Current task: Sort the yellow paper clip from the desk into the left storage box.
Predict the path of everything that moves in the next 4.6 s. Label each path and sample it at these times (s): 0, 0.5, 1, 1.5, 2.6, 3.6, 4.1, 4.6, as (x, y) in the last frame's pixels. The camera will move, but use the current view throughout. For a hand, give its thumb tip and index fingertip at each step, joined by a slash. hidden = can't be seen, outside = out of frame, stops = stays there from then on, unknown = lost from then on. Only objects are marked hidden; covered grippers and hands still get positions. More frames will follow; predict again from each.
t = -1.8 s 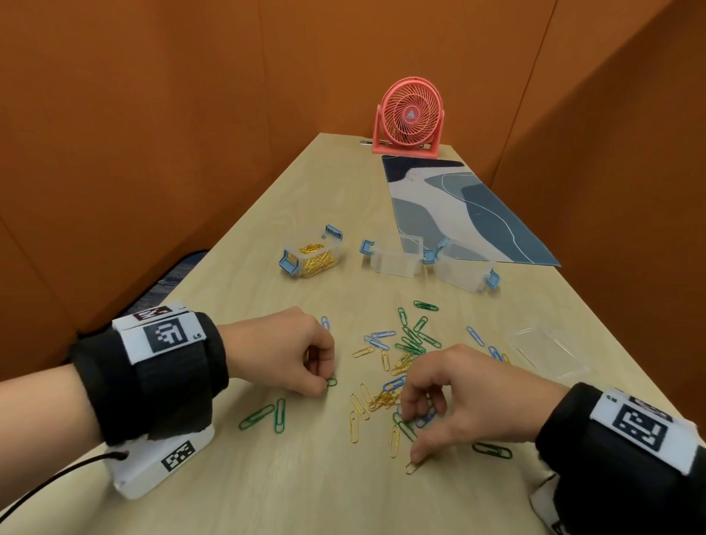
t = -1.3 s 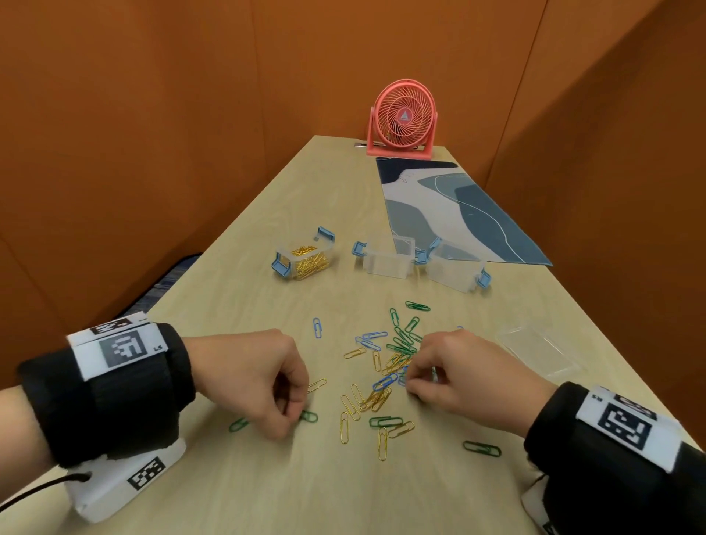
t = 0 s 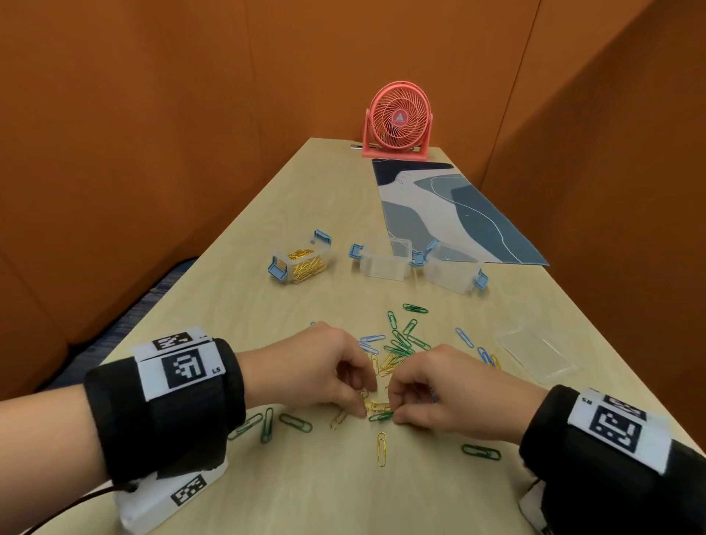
bunch of yellow paper clips: (370, 405) (374, 401) (371, 399) (376, 396) (308, 245) hidden hidden hidden
left hand: (373, 416)/(381, 388) (370, 423)/(395, 368) (368, 417)/(385, 381) (370, 395)/(368, 391) (312, 226)/(327, 234) (368, 391)/(366, 387) (382, 376)/(381, 373) (365, 378)/(361, 381)
right hand: (388, 411)/(389, 412) (398, 372)/(400, 364) (381, 401)/(374, 384) (386, 390)/(387, 391) (406, 345)/(394, 338) (413, 350)/(408, 354) (405, 359)/(408, 366) (445, 328)/(431, 327)

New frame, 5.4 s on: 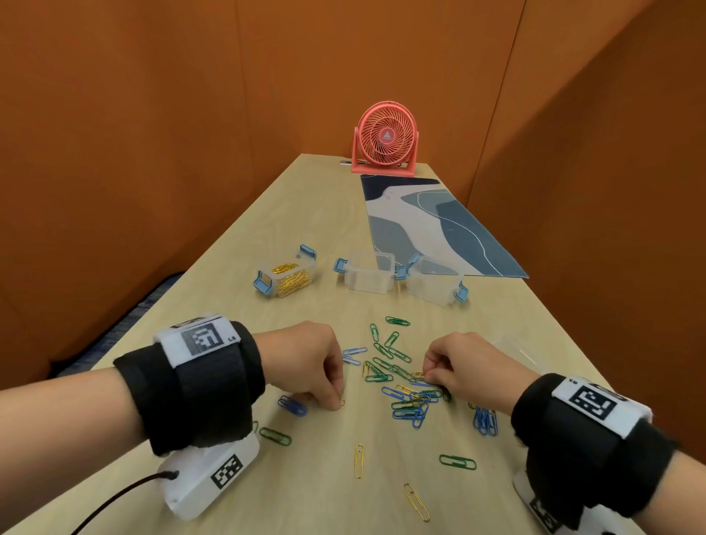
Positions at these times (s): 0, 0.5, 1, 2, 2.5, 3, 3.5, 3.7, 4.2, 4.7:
bunch of yellow paper clips: hidden (307, 345) (323, 352) (360, 369) (350, 364) (341, 360) (332, 356) hidden hidden hidden
left hand: (343, 403)/(340, 398) (318, 335)/(333, 346) (341, 363)/(329, 368) (356, 354)/(383, 364) (358, 370)/(343, 384) (351, 399)/(341, 397) (340, 361)/(348, 354) (373, 362)/(364, 363) (357, 366)/(358, 357) (361, 382)/(351, 371)
right hand: (423, 369)/(421, 374) (434, 345)/(419, 352) (417, 356)/(411, 356) (365, 353)/(357, 346) (400, 384)/(397, 381) (407, 373)/(407, 383) (421, 343)/(402, 344) (429, 343)/(419, 357) (400, 371)/(398, 375) (407, 376)/(403, 382)

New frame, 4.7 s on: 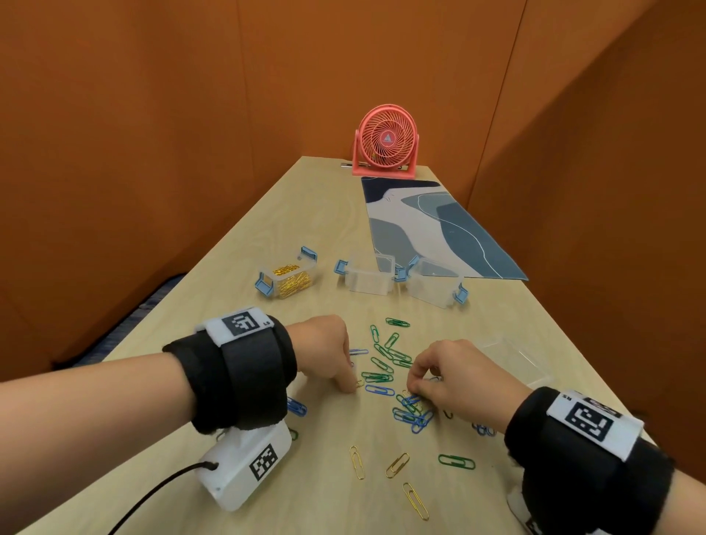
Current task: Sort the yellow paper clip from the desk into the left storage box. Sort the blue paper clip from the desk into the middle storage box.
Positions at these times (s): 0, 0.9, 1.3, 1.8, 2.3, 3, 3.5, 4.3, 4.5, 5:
bunch of yellow paper clips: hidden hidden hidden (341, 407) (339, 405) (336, 401) (334, 416) (277, 238) (279, 241) hidden
yellow paper clip: (416, 501) (416, 501) (416, 501) (416, 501) (416, 501) (416, 501) (405, 492) hidden hidden hidden
left hand: (361, 383)/(351, 372) (362, 468)/(359, 430) (364, 462)/(360, 461) (346, 406)/(357, 394) (406, 457)/(399, 442) (363, 396)/(348, 387) (357, 410)/(357, 413) (279, 226)/(294, 223) (284, 228)/(300, 226) (332, 235)/(326, 253)
right hand: (407, 377)/(403, 383) (398, 397)/(403, 392) (407, 396)/(409, 403) (406, 358)/(421, 362) (390, 470)/(419, 461) (404, 492)/(403, 452) (404, 504)/(409, 498) (467, 373)/(460, 362) (513, 418)/(506, 401) (492, 421)/(491, 412)

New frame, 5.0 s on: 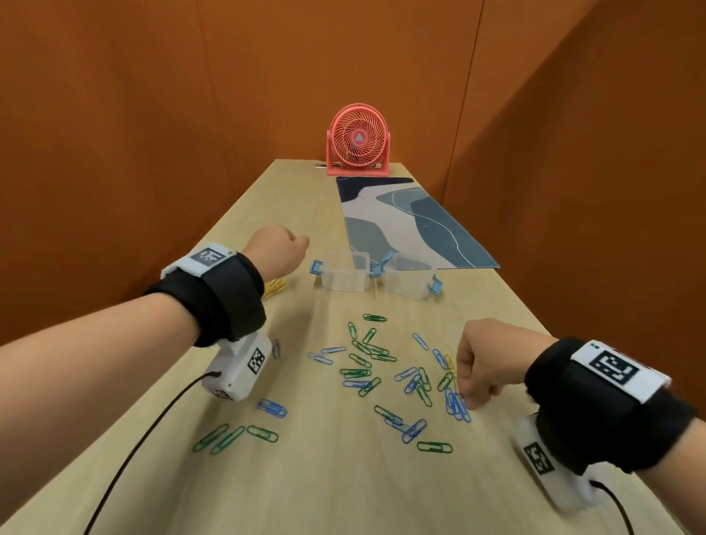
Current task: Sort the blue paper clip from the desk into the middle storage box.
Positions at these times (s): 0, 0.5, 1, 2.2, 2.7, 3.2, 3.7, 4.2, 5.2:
bunch of yellow paper clips: hidden (454, 382) (456, 385) (350, 363) (369, 368) hidden hidden hidden hidden
left hand: (303, 236)/(300, 254) (442, 403)/(448, 388) (456, 368)/(461, 358) (363, 350)/(370, 361) (372, 346)/(391, 372) (258, 224)/(268, 242) (339, 352)/(341, 336) (308, 349)/(317, 347) (358, 389)/(357, 376)
right hand: (468, 406)/(467, 397) (462, 387)/(444, 369) (465, 397)/(460, 383) (456, 401)/(459, 395) (354, 361)/(358, 353) (476, 437)/(477, 399) (396, 394)/(403, 383) (400, 380)/(400, 378) (401, 425)/(406, 404)

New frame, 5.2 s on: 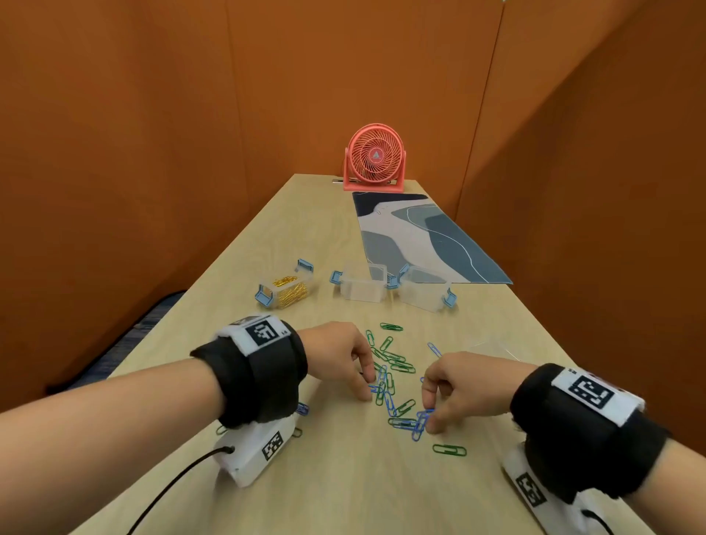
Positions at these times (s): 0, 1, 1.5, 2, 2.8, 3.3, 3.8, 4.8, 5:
bunch of blue paper clips: hidden hidden hidden (370, 370) (356, 392) hidden hidden (328, 366) (339, 379)
left hand: (376, 392)/(375, 379) (385, 367)/(379, 366) (388, 378)/(369, 372) (368, 365)/(397, 365) (399, 393)/(380, 384) (388, 389)/(407, 415) (397, 405)/(391, 405) (358, 338)/(356, 363) (365, 333)/(378, 382)
right hand: (417, 427)/(422, 408) (420, 389)/(426, 391) (428, 405)/(436, 404) (390, 352)/(387, 352) (450, 451)/(460, 418) (488, 443)/(488, 435) (416, 374)/(405, 391) (376, 356)/(365, 378) (374, 361)/(370, 376)

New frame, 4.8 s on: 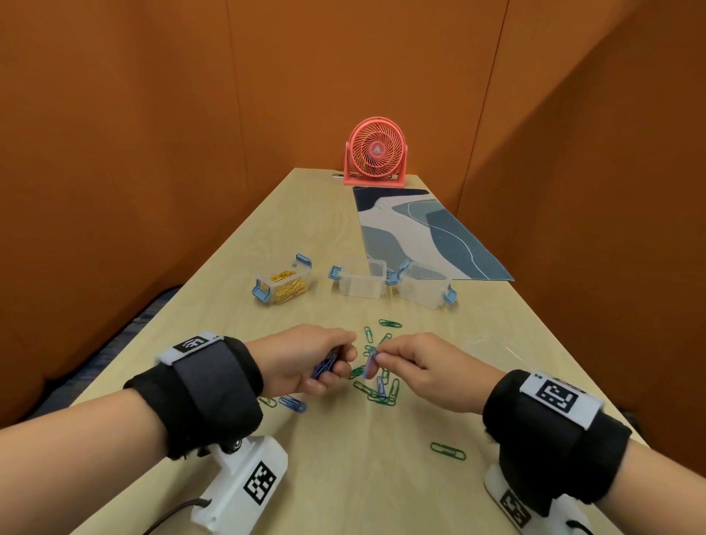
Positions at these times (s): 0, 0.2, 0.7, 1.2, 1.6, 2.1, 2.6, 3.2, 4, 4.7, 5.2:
bunch of blue paper clips: (325, 363) (336, 376) (346, 367) (356, 358) (363, 351) (353, 265) (362, 286) stops
blue paper clip: (434, 346) (434, 346) (434, 346) (434, 346) (434, 346) (434, 346) (431, 345) (420, 352) hidden hidden hidden
blue paper clip: (430, 376) (430, 376) (430, 376) (421, 373) (425, 327) hidden hidden hidden hidden hidden hidden
blue paper clip: (292, 404) (292, 404) (292, 404) (292, 404) (292, 404) (292, 404) (292, 404) (292, 404) (292, 404) (291, 391) (315, 355)
blue paper clip: hidden hidden hidden hidden hidden (259, 384) (259, 384) (259, 384) (259, 384) (273, 383) hidden
left hand: (356, 334)/(353, 360) (363, 329)/(375, 379) (385, 349)/(362, 363) (390, 385)/(374, 376) (382, 334)/(391, 353) (360, 250)/(373, 260) (388, 243)/(381, 261) (384, 384)/(386, 376) (299, 326)/(298, 318) (277, 380)/(274, 380) (298, 349)/(308, 329)
right hand: (373, 353)/(362, 375) (371, 358)/(368, 373) (434, 358)/(435, 346) (425, 366)/(424, 372) (398, 334)/(404, 335) (440, 323)/(434, 318) (437, 340)/(436, 337) (417, 352)/(422, 354) (379, 337)/(379, 354) (299, 388)/(299, 388) (325, 352)/(325, 359)

